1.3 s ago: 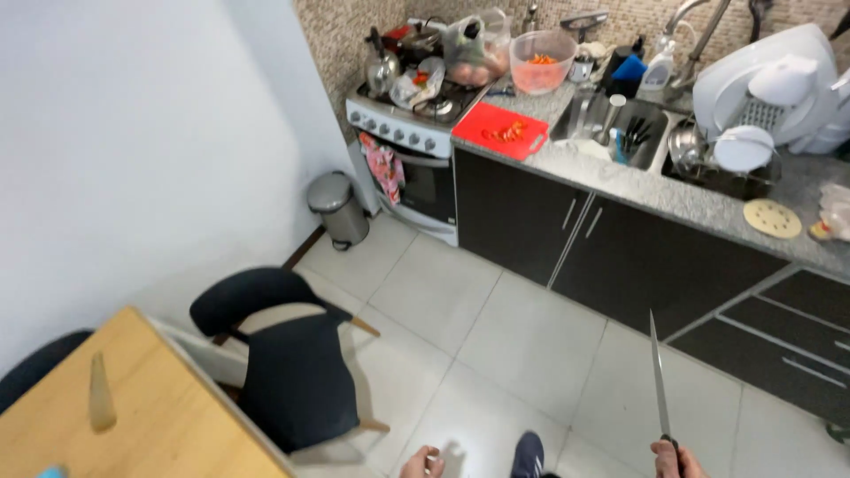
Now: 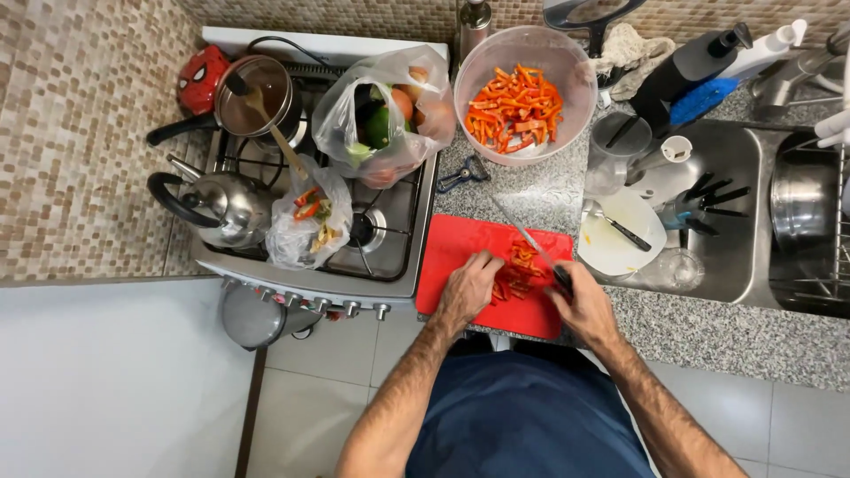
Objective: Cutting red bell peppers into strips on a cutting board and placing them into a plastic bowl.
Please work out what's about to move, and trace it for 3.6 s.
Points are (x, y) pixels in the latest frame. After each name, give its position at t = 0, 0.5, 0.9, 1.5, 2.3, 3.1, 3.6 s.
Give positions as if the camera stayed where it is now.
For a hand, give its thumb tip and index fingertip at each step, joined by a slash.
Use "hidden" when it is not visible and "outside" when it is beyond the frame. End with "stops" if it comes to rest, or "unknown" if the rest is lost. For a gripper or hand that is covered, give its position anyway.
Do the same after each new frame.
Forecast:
long kitchen knife with black handle: (535, 246) (492, 214) (556, 212) (583, 207) (618, 225) outside outside
red plastic cutting board: (494, 276) (494, 276) (500, 241) (509, 208) (493, 158) stops
small pile of cut red pepper strips: (515, 272) (503, 250) (509, 159) stops
left hand: (494, 271)/(500, 265) (491, 258)/(494, 247) (476, 231)/(467, 198) (530, 151)/(535, 137) outside outside outside
right hand: (543, 291)/(553, 272) (509, 268)/(520, 244) (543, 259)/(572, 248) (552, 242)/(580, 248) (580, 253)/(601, 254) outside outside

